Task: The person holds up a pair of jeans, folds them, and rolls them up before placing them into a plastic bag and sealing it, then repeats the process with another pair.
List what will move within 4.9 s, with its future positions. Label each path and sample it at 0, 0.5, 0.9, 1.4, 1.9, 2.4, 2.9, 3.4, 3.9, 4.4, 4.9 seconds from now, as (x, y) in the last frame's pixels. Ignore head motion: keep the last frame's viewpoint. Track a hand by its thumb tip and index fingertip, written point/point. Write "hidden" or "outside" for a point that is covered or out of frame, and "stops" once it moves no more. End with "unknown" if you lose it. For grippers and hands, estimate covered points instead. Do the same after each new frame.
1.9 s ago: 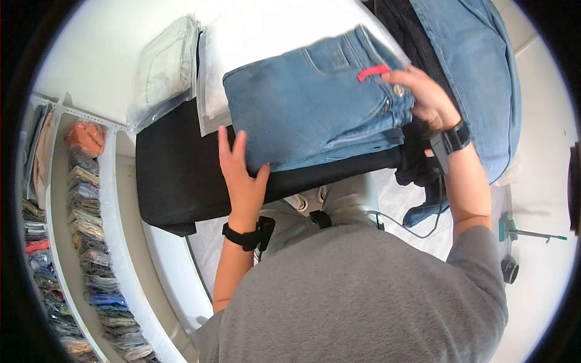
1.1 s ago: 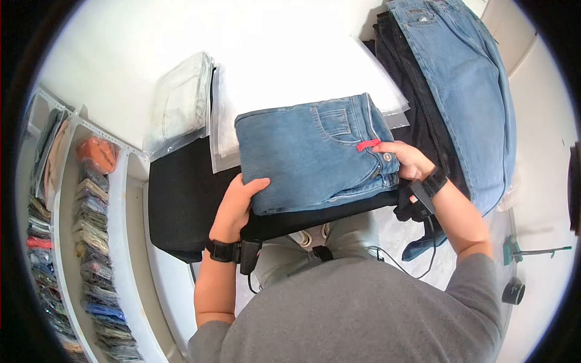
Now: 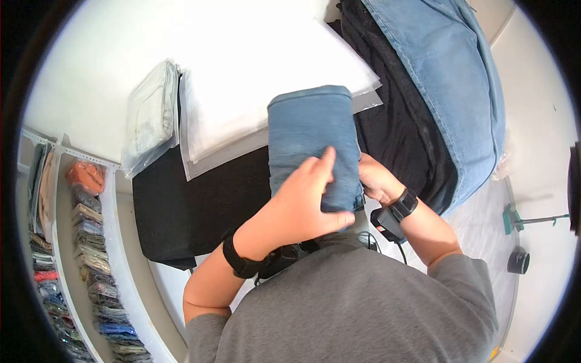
blue jeans with red tag: (312, 145) (309, 143) (313, 151) (370, 145) (437, 141) (446, 158) (439, 152) (432, 149) (433, 150) (422, 151) (377, 160)
clear plastic zip bag: (272, 83) (272, 83) (272, 83) (259, 90) (280, 117) (292, 110) (284, 118) (272, 122) (269, 118) (269, 120) (263, 120)
left hand: (348, 222)/(334, 150) (348, 210)/(348, 158) (350, 221)/(356, 187) (196, 180)/(189, 169) (283, 241)/(299, 217) (209, 108)/(208, 88) (193, 111)/(196, 103) (221, 172)/(211, 158) (256, 195)/(254, 185) (252, 196)/(249, 192) (231, 185)/(246, 153)
right hand: (335, 165)/(325, 156) (339, 159)/(330, 151) (349, 163)/(333, 165) (401, 170)/(387, 162) (462, 175)/(447, 164) (467, 193)/(452, 179) (462, 185)/(444, 174) (457, 179)/(440, 169) (458, 182)/(446, 171) (449, 182)/(436, 170) (409, 188)/(404, 157)

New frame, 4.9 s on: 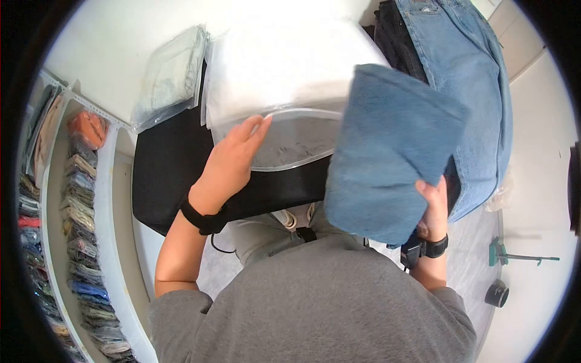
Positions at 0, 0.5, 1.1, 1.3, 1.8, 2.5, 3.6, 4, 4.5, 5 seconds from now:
blue jeans with red tag: (392, 154) (324, 159) (299, 69) (304, 62) (304, 71) (293, 85) (277, 63) (295, 61) (285, 62) (285, 63)
clear plastic zip bag: (286, 100) (293, 74) (311, 84) (310, 84) (291, 91) (298, 105) (293, 106) (300, 104) (294, 108) (295, 111)
left hand: (247, 151)/(270, 122) (253, 119)/(288, 78) (340, 173)/(377, 146) (329, 190)/(360, 169) (282, 180)/(305, 162) (279, 195)/(305, 178) (296, 198)/(300, 176) (289, 201)/(292, 181) (290, 202)/(294, 185) (203, 185)/(200, 187)
right hand: (419, 184)/(417, 157) (355, 167)/(348, 150) (319, 76)/(331, 80) (313, 55)/(330, 56) (296, 48)/(314, 45) (295, 103)/(304, 83) (299, 57)/(297, 67) (316, 61)/(313, 65) (301, 68)/(298, 76) (289, 71)/(287, 77)

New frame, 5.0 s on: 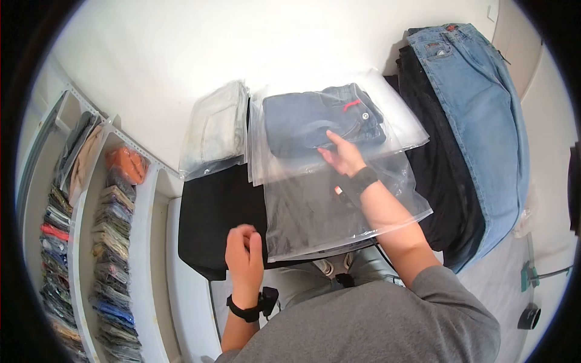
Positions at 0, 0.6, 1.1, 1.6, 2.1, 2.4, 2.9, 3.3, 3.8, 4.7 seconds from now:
blue jeans with red tag: (322, 122) (320, 120) (323, 124) (323, 124) (323, 124) (323, 124) (323, 124) (325, 124) (326, 119) (337, 171)
clear plastic zip bag: (334, 168) (325, 168) (322, 173) (326, 175) (330, 175) (334, 176) (336, 176) (337, 171) (337, 165) (340, 212)
left hand: (260, 238)/(257, 240) (258, 238)/(260, 248) (256, 249)/(259, 261) (263, 248)/(265, 260) (252, 248)/(250, 260) (252, 246)/(251, 258) (243, 201)/(242, 203) (282, 144)/(268, 159) (284, 142)/(280, 153) (260, 233)/(254, 216)
right hand: (329, 133)/(327, 136) (329, 142)/(342, 113) (305, 273)/(297, 266) (293, 258)/(284, 251) (400, 226)/(401, 215) (416, 203)/(417, 214) (414, 165)/(420, 165) (372, 139)/(383, 148) (376, 145)/(375, 146) (426, 203)/(425, 185)

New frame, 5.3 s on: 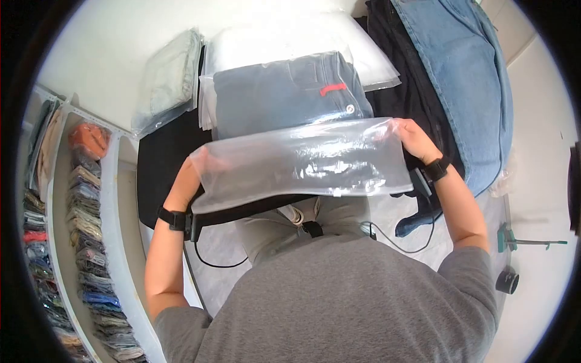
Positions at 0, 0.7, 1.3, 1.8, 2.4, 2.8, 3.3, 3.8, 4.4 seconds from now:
blue jeans with red tag: (290, 102) (285, 97) (289, 100) (289, 100) (297, 125) (288, 123) (291, 121) (292, 119) (296, 115)
clear plastic zip bag: (296, 134) (287, 97) (290, 99) (288, 97) (301, 125) (294, 124) (291, 120) (295, 120) (296, 116)
left hand: (209, 151)/(224, 164) (200, 125)/(204, 135) (200, 121)/(206, 134) (193, 134)/(204, 143) (205, 155)/(215, 170) (194, 158)/(195, 159) (280, 159)/(283, 119) (280, 157)/(285, 123) (264, 137)/(280, 109)
right hand: (388, 127)/(378, 133) (379, 92)/(375, 105) (369, 57)/(363, 67) (382, 117)/(374, 120) (401, 133)/(396, 138) (316, 152)/(311, 128) (325, 137)/(316, 113) (324, 136)/(315, 116) (343, 127)/(325, 107)

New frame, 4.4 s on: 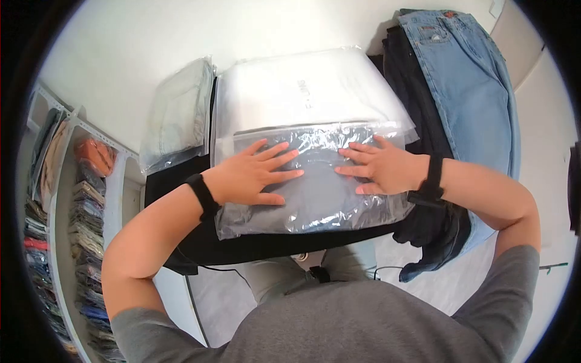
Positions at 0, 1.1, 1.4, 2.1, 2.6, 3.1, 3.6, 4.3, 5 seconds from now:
blue jeans with red tag: (313, 177) (305, 180) (304, 177) (315, 177) (325, 182) (316, 175) (315, 175) (314, 175) (319, 177)
clear plastic zip bag: (313, 178) (308, 180) (310, 177) (317, 177) (332, 184) (324, 177) (315, 177) stops
left hand: (281, 201)/(298, 170) (278, 196)/(288, 158) (279, 227)/(281, 194) (275, 219)/(281, 191) stops
right hand: (360, 192)/(342, 168) (347, 209)/(334, 182) (321, 216)/(316, 190) (369, 201)/(376, 176) (415, 197)/(406, 203) (409, 158)/(414, 159) (330, 126)/(331, 120) (392, 170)/(387, 150) (388, 207)/(393, 171)

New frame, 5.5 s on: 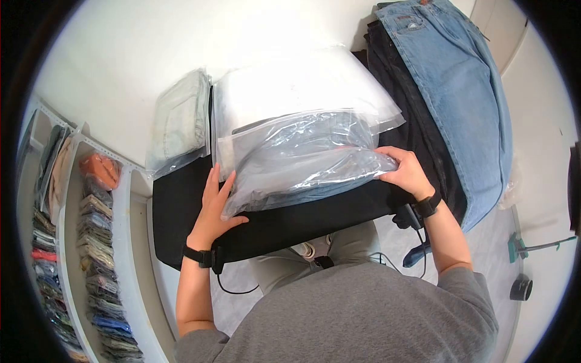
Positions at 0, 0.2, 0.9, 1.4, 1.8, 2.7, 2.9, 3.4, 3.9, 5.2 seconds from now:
blue jeans with red tag: (307, 162) (307, 160) (294, 96) (311, 179) (308, 180) (310, 183) (303, 183) (306, 184) (305, 183) (305, 190)
clear plastic zip bag: (307, 162) (307, 160) (298, 96) (313, 180) (308, 181) (311, 183) (303, 184) (308, 184) (307, 183) (307, 190)
left hand: (243, 219)/(236, 174) (245, 200)/(245, 163) (197, 93)/(206, 105) (223, 175)/(234, 186) (253, 213)/(244, 206) (223, 163)/(227, 174) (215, 164)/(223, 171) (227, 184)/(227, 199) (233, 186)/(232, 199) (233, 202)/(248, 202)
right hand: (379, 175)/(376, 154) (382, 170)/(378, 150) (367, 102)/(364, 92) (379, 151)/(373, 162) (379, 185)/(379, 178) (384, 172)/(386, 191) (382, 176)/(385, 193) (375, 141)/(370, 150) (359, 146)/(352, 154) (383, 199)/(372, 192)

